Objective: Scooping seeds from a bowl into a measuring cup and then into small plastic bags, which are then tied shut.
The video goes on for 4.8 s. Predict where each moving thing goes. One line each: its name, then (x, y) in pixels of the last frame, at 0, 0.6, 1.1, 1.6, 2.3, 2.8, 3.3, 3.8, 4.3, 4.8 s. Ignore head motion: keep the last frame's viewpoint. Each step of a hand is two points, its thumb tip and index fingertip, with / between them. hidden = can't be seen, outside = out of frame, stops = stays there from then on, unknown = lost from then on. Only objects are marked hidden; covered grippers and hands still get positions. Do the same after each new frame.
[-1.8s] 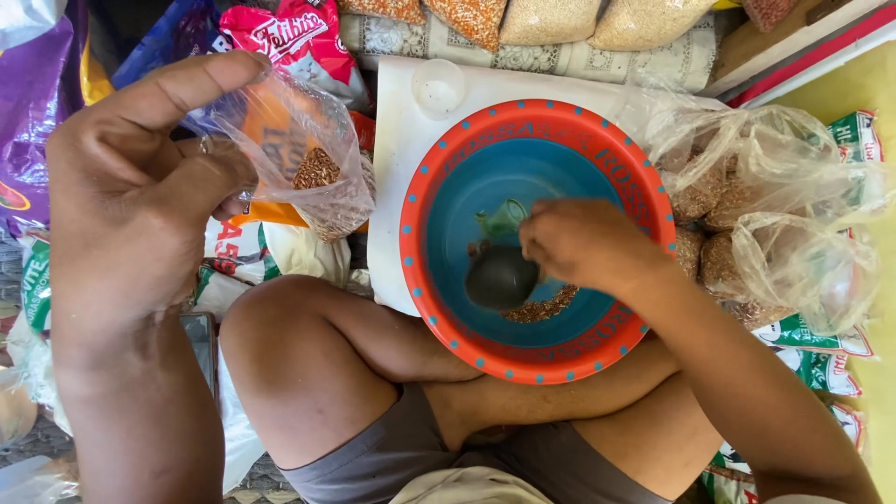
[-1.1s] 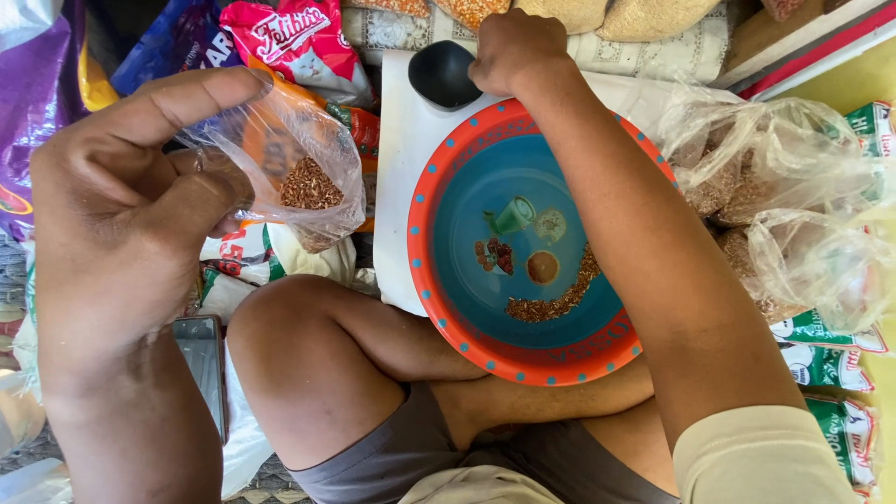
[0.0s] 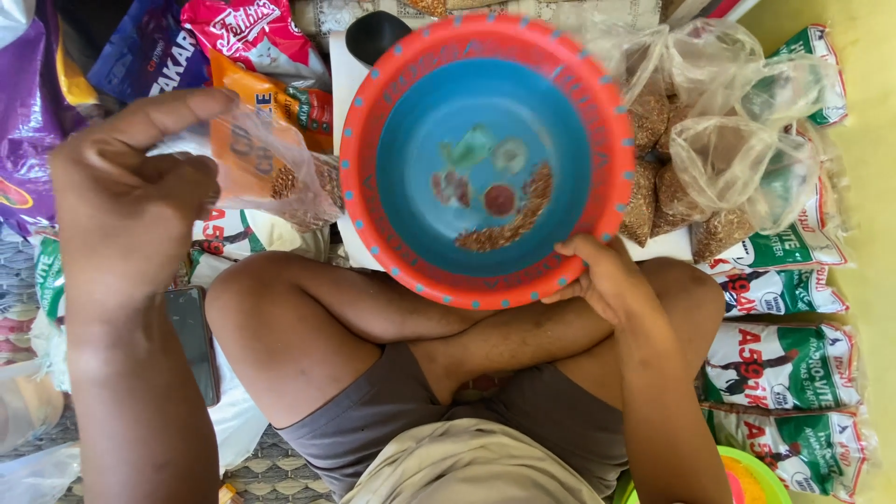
red and blue plastic basin: (487, 162) (806, 56) (809, 68) (786, 77) (819, 100) (644, 109) (454, 197) (464, 196) stops
small clear bag of seeds: (287, 175) (471, 178) (491, 198) (486, 198) (481, 196) (384, 192) (221, 186) (496, 195) (512, 183) (491, 170)
left hand: (205, 180)/(219, 103) (418, 163)/(452, 101) (507, 155)/(526, 98) (503, 155)/(515, 100) (494, 154)/(512, 98) (312, 176)/(331, 73) (26, 105)/(64, 108) (458, 178)/(501, 129) (470, 231)/(434, 129) (497, 164)/(520, 133)
right hand: (566, 244)/(552, 238) (743, 183)/(780, 142) (763, 151)/(863, 108) (727, 148)/(776, 124) (711, 160)/(722, 145) (675, 209)/(644, 195) (499, 238)/(476, 228) (603, 290)/(614, 273) (585, 273)/(586, 262) (533, 133)/(527, 141)

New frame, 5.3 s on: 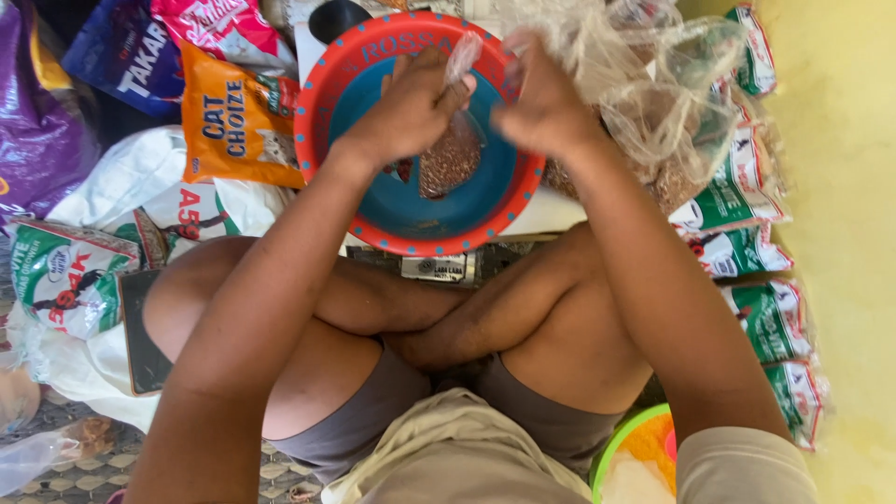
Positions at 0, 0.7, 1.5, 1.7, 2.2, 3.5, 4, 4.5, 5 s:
small clear bag of seeds: (451, 147) (439, 177) (446, 191) (437, 186) (438, 172) (450, 190) (441, 196) (447, 192) (448, 189)
left hand: (469, 84)/(458, 104) (414, 58)/(410, 73) (395, 150)/(386, 158) (414, 159)/(398, 165) (404, 139)/(388, 139) (460, 159)/(439, 154) (445, 156)/(433, 192) (451, 152)/(445, 192) (441, 174)/(443, 153)
right hand: (509, 114)/(504, 52) (403, 148)/(408, 120) (412, 167)/(433, 165) (429, 162)/(429, 159) (464, 143)/(452, 154) (463, 143)/(462, 139) (447, 179)/(436, 159) (446, 174)/(443, 173) (453, 162)/(447, 157)

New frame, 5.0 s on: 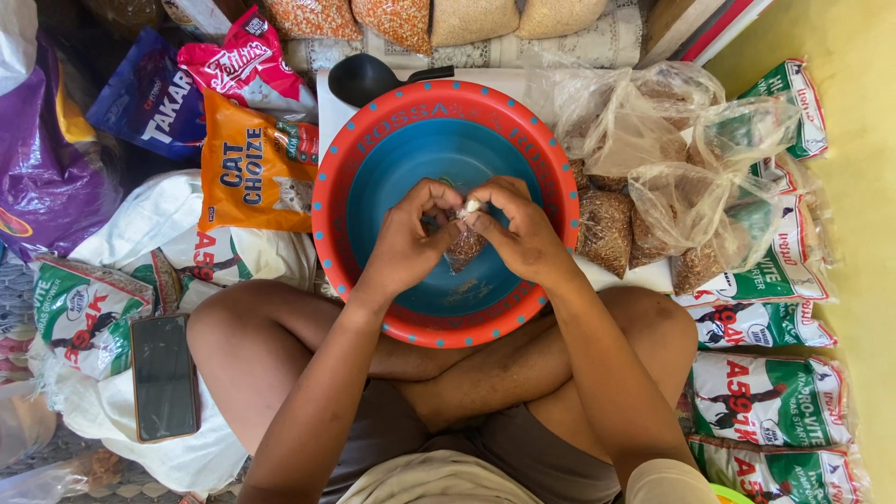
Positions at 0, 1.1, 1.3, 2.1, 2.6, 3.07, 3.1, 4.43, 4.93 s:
small clear bag of seeds: (463, 241) (463, 246) (460, 247) (451, 252) (450, 252) (449, 252) (449, 252) (473, 245) (488, 264)
left hand: (457, 224)/(460, 205) (455, 222)/(458, 223) (447, 209)/(452, 197) (439, 203)/(448, 213) (439, 202)/(448, 212) (440, 201)/(449, 212) (441, 202)/(450, 213) (462, 259)/(464, 233) (482, 273)/(489, 254)
right hand: (469, 215)/(463, 208) (473, 208)/(464, 197) (475, 208)/(461, 200) (455, 223)/(454, 200) (450, 221)/(452, 206) (448, 226)/(456, 222) (448, 226)/(457, 223) (651, 190)/(665, 176) (749, 251)/(759, 229)

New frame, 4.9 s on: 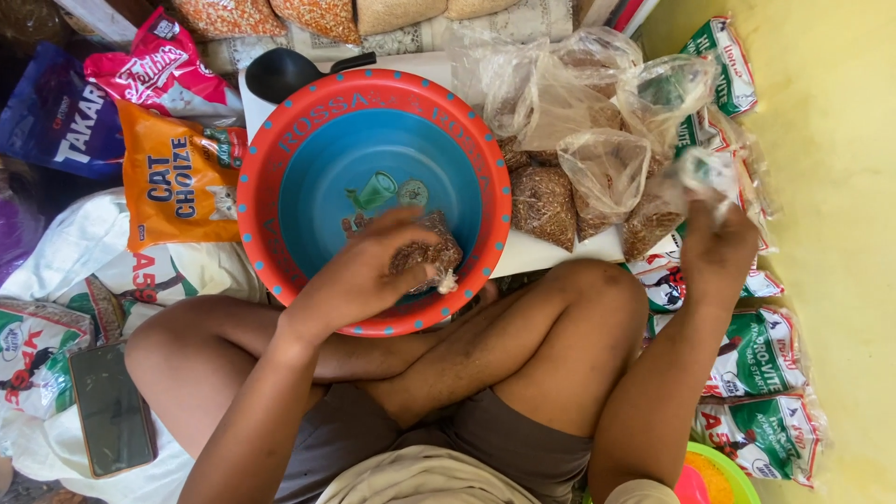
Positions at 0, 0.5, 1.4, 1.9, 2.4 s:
small clear bag of seeds: (427, 258) (409, 270) stops
small clear bag of seeds: (661, 213) (581, 215) (338, 222) (355, 234) (355, 229)
left hand: (423, 268)/(428, 247) (349, 250)/(345, 236) (339, 178)/(368, 207) (348, 149)/(347, 140) (288, 136)/(257, 173)

